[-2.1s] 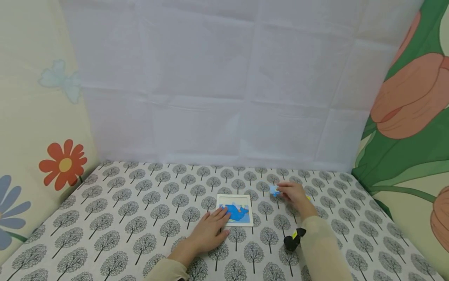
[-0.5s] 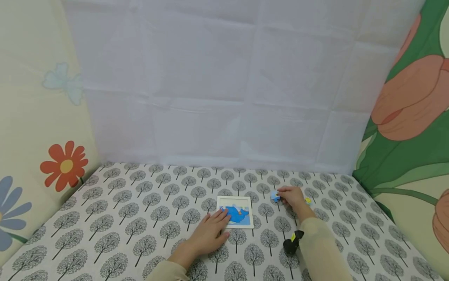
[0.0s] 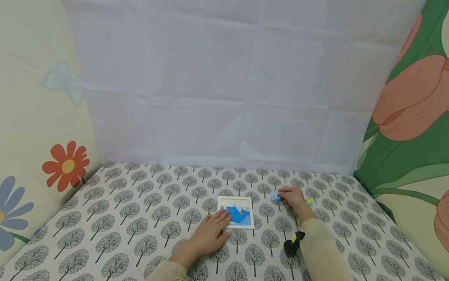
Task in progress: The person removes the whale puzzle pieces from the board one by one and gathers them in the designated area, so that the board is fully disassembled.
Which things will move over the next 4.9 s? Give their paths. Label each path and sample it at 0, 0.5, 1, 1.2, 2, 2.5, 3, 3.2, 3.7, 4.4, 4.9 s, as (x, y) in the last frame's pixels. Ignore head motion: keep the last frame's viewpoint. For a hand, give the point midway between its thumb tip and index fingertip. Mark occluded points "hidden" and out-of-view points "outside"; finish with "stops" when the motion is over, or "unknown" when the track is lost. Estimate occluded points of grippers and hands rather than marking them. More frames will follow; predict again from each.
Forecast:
right hand: (264, 190) (265, 190) (262, 189) (257, 189) (239, 200) (233, 204) (233, 207) stops

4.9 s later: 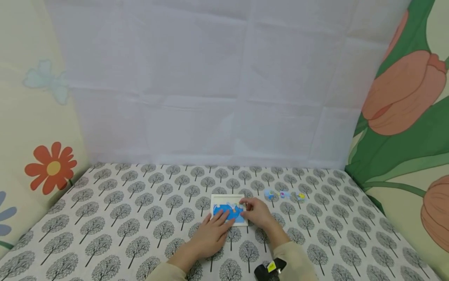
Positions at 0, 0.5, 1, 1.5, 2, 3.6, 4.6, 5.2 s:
blue and pink puzzle piece: (238, 208) (237, 208) (237, 208) (238, 207) (249, 195) (301, 197) (308, 206) (307, 208)
right hand: (226, 206) (227, 203) (227, 203) (228, 201) (238, 191) (289, 190) (294, 199) (293, 202)

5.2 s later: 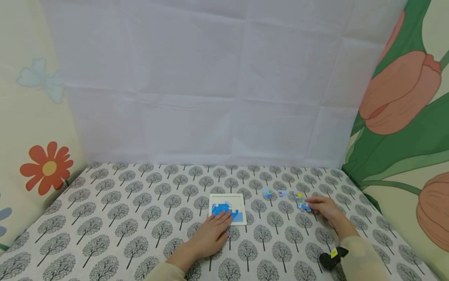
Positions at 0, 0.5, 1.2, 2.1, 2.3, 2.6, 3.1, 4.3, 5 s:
right hand: (291, 201) (291, 201) (292, 201) (277, 190) (269, 189) (256, 189) (240, 190) (218, 202) (217, 203)

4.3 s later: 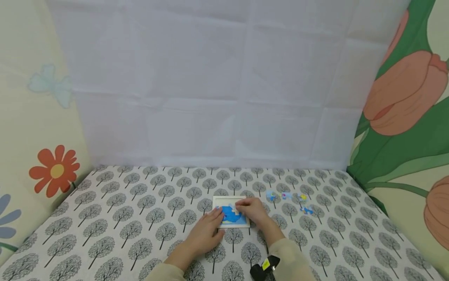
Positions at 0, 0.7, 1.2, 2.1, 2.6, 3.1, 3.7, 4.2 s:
solid blue puzzle piece: (229, 211) (230, 210) (229, 209) (229, 209) (229, 208) (231, 208) (249, 202) (268, 198)
right hand: (221, 204) (220, 205) (220, 203) (220, 204) (220, 204) (222, 202) (238, 195) (256, 193)

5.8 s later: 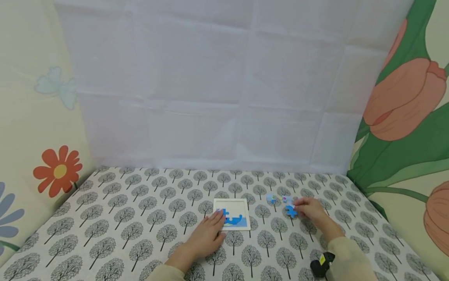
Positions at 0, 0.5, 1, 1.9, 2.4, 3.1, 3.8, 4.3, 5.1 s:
right hand: (278, 205) (279, 206) (279, 205) (278, 204) (278, 201) (259, 195) (227, 197) (213, 203) (211, 208)

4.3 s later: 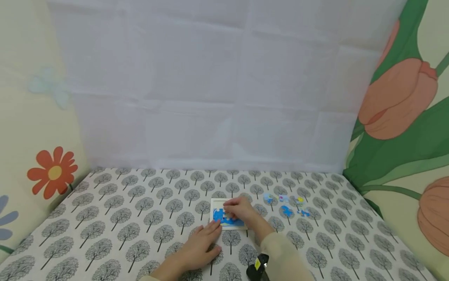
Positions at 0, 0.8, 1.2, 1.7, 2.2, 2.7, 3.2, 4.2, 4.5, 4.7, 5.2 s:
two-tone blue puzzle piece: (218, 214) (218, 214) (218, 214) (218, 213) (218, 213) (219, 213) (219, 212) (226, 208) (236, 205) (243, 204) (260, 204)
right hand: (210, 203) (208, 208) (208, 208) (209, 208) (209, 208) (210, 208) (210, 207) (216, 202) (226, 199) (233, 197) (249, 199)

